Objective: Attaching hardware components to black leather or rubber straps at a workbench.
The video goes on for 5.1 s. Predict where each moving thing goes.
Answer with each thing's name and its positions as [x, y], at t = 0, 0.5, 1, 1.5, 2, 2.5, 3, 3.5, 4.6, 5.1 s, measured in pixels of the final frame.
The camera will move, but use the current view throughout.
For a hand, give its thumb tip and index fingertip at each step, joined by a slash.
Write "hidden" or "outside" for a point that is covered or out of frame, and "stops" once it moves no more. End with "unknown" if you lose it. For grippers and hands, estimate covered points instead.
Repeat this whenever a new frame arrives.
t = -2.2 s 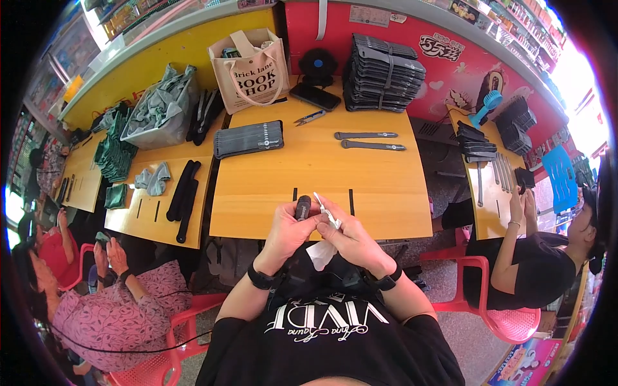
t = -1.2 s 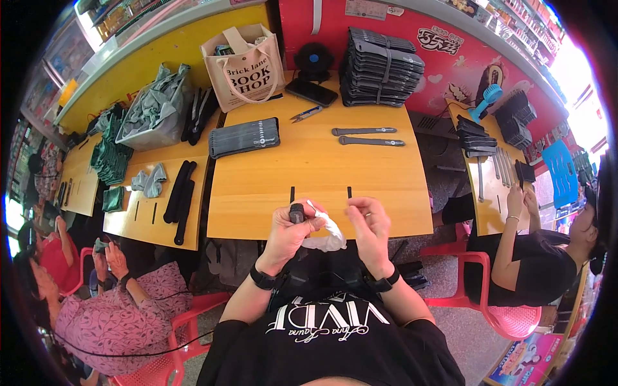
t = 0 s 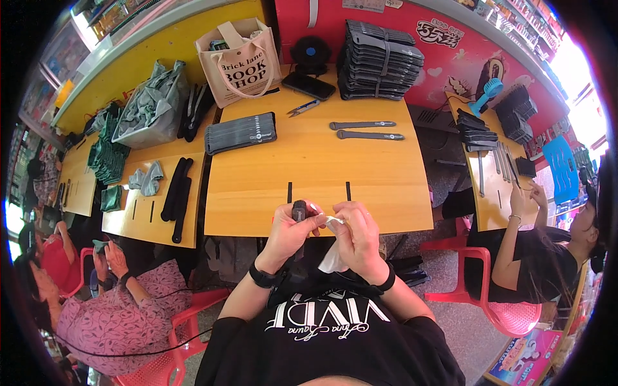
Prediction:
thin metal tool wrapped in white tissue: [333, 251] [343, 242] [337, 242] [331, 253] [328, 250] [325, 247] [328, 250] [337, 250] [333, 236] [321, 210]
dark gray strap with white logo: [299, 212] [299, 211] [299, 205] [301, 231] [303, 229] [311, 207] [314, 205] [322, 208] [304, 228] [306, 228]
left hand: [324, 214]/[322, 216] [326, 218]/[325, 218] [318, 208]/[312, 207] [303, 203]/[315, 204] [305, 204]/[316, 206] [312, 210]/[320, 212] [314, 211]/[315, 219] [316, 216]/[315, 220] [316, 217]/[326, 212] [312, 208]/[322, 205]
right hand: [336, 218]/[341, 214] [331, 219]/[325, 219] [336, 217]/[328, 209] [327, 219]/[326, 221] [327, 217]/[326, 221] [326, 216]/[325, 222] [322, 219]/[322, 226] [329, 221]/[330, 226] [327, 212]/[337, 218] [322, 212]/[335, 212]

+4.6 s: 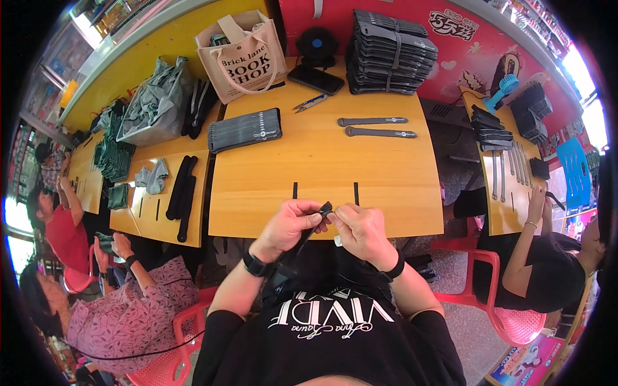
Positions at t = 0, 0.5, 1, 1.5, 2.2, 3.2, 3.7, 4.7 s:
thin metal tool wrapped in white tissue: [338, 240] [326, 214] [330, 268] [422, 187] [392, 205] [339, 246] [339, 250] [333, 247]
dark gray strap with white logo: [307, 234] [309, 236] [292, 231] [385, 154] [382, 169] [383, 144] stops
dark gray strap with white logo: hidden hidden [247, 189] [212, 196] [309, 206] [313, 220] [313, 228] [324, 206]
left hand: [322, 219]/[332, 215] [317, 211]/[328, 208] [212, 158]/[226, 154] [179, 165]/[192, 161] [318, 181]/[328, 186] [309, 188]/[328, 196] [308, 196]/[327, 205] [325, 209]/[328, 220]
right hand: [333, 215]/[343, 222] [327, 216]/[341, 216] [322, 257]/[344, 262] [428, 145]/[429, 165] [393, 183]/[388, 167] [337, 215]/[337, 214] stops

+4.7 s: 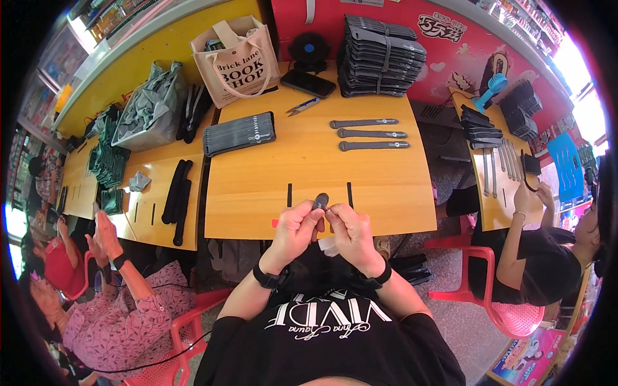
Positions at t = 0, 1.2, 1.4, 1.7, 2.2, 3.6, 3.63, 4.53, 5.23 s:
thin metal tool wrapped in white tissue: [328, 245] [342, 239] [326, 212] [320, 206] [326, 204] [427, 205] [428, 205] [408, 197] [359, 248]
dark gray strap with white logo: [319, 206] [312, 238] [313, 230] [315, 217] [309, 220] [395, 179] [396, 179] [378, 157] [381, 156]
dark gray strap with white logo: hidden hidden hidden hidden hidden [299, 206] [300, 205] [286, 183] [261, 211]
left hand: [320, 208]/[323, 219] [321, 218]/[330, 216] [321, 215]/[332, 213] [309, 197]/[318, 192] [300, 185]/[313, 183] [369, 206]/[375, 189] [369, 205]/[375, 188] [349, 183]/[353, 170] [260, 167]/[275, 172]
right hand: [330, 213]/[331, 214] [330, 224]/[347, 222] [331, 214]/[343, 217] [321, 208]/[332, 209] [320, 214]/[339, 213] [425, 174]/[425, 185] [426, 175]/[427, 186] [411, 178]/[406, 157] [351, 223]/[345, 213]

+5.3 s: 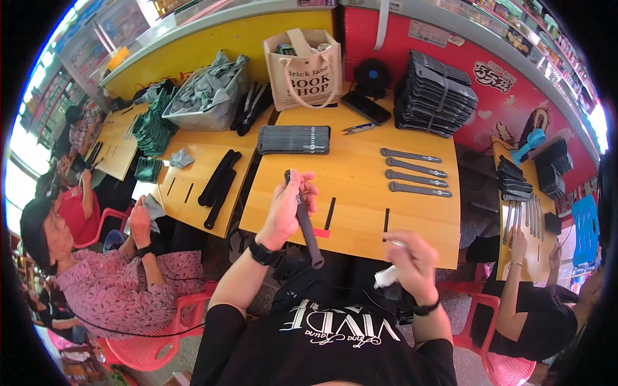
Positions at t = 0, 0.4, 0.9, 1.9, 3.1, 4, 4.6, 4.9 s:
thin metal tool wrapped in white tissue: [386, 276] [436, 363] [456, 358] [363, 269] [365, 261] [373, 261] [362, 266] [365, 272]
dark gray strap with white logo: [304, 220] [308, 231] [315, 233] [346, 243] [361, 224] [360, 232] [351, 238] [337, 256]
left hand: [294, 171]/[312, 178] [285, 181]/[305, 185] [303, 188]/[317, 189] [353, 219]/[366, 222] [359, 228]/[355, 233] [358, 235]/[363, 233] [353, 234]/[359, 230] [349, 243]/[356, 240]
right hand: [394, 253]/[391, 242] outside outside [371, 238]/[372, 237] [368, 237]/[369, 235] [367, 239]/[379, 245] [363, 239]/[371, 250] [359, 247]/[371, 255]

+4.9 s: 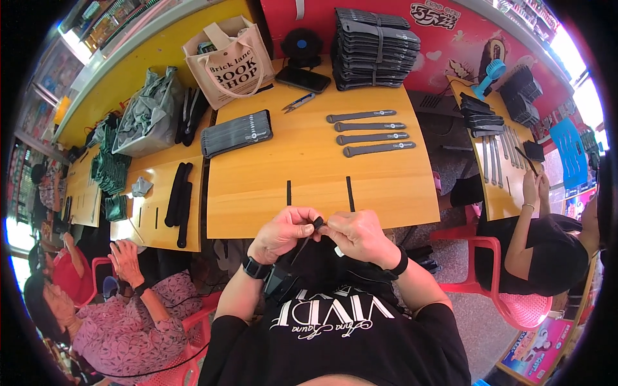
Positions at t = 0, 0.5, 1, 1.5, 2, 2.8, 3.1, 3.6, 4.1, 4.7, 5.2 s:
thin metal tool wrapped in white tissue: [339, 251] [337, 242] [308, 228] [412, 267] [415, 228] [438, 182] [437, 178] [422, 204] [335, 239] [335, 237] [337, 247]
dark gray strap with white logo: [305, 241] [308, 228] [302, 235] [413, 252] [376, 192] [397, 162] [395, 161] [400, 154] stops
dark gray strap with white logo: hidden hidden hidden [163, 225] [274, 239] [356, 198] [354, 196] [332, 211] [317, 230] [321, 229] [313, 225]
left hand: [312, 225]/[320, 220] [312, 214]/[312, 208] [305, 210]/[312, 210] [145, 206]/[146, 207] [286, 201]/[296, 200] [384, 182]/[378, 169] [381, 179]/[375, 169] [337, 166]/[351, 181] [313, 188]/[327, 210] [315, 197]/[330, 204] [313, 198]/[327, 202]
right hand: [325, 227]/[340, 232] [324, 219]/[335, 220] [322, 230]/[326, 228] [410, 254]/[424, 252] [409, 193]/[417, 203] [429, 153]/[436, 164] [427, 149]/[435, 161] [425, 179]/[421, 179] [333, 209]/[332, 207] [323, 213]/[327, 204] [336, 213]/[334, 213]

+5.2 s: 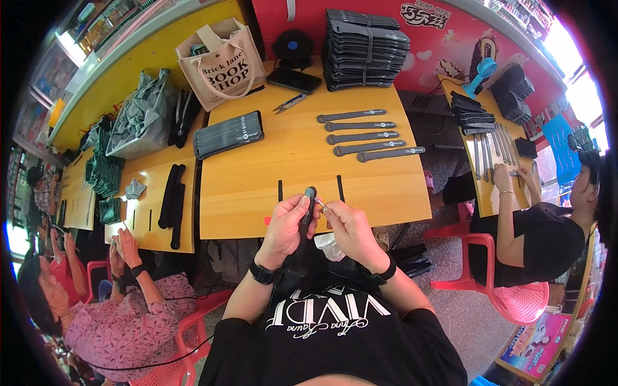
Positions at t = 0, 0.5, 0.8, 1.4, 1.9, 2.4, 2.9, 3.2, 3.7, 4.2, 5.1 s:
thin metal tool wrapped in white tissue: [329, 245] [332, 247] [334, 245] [344, 231] [328, 205] [344, 227] [324, 219] [317, 228] [293, 230] [357, 288] [318, 201]
dark gray strap with white logo: [305, 224] [307, 224] [309, 213] [316, 212] [310, 233] [311, 232] [310, 240] [308, 243] [295, 242] [135, 230] [244, 187]
left hand: [305, 197]/[318, 201] [307, 198]/[321, 204] [310, 200]/[321, 207] [313, 214]/[306, 218] [313, 202]/[325, 206] [319, 206]/[330, 209] [315, 209]/[326, 213] [312, 214]/[322, 219] [293, 205]/[300, 210] [105, 220]/[106, 219] [223, 199]/[224, 204]
right hand: [328, 212]/[325, 212] [329, 211]/[328, 214] [328, 211]/[327, 214] [336, 212]/[337, 210] [327, 213]/[338, 215] [333, 214]/[346, 209] [326, 218]/[334, 217] [328, 229]/[332, 224] [308, 233]/[309, 224] [336, 269]/[348, 268] [292, 186]/[298, 187]

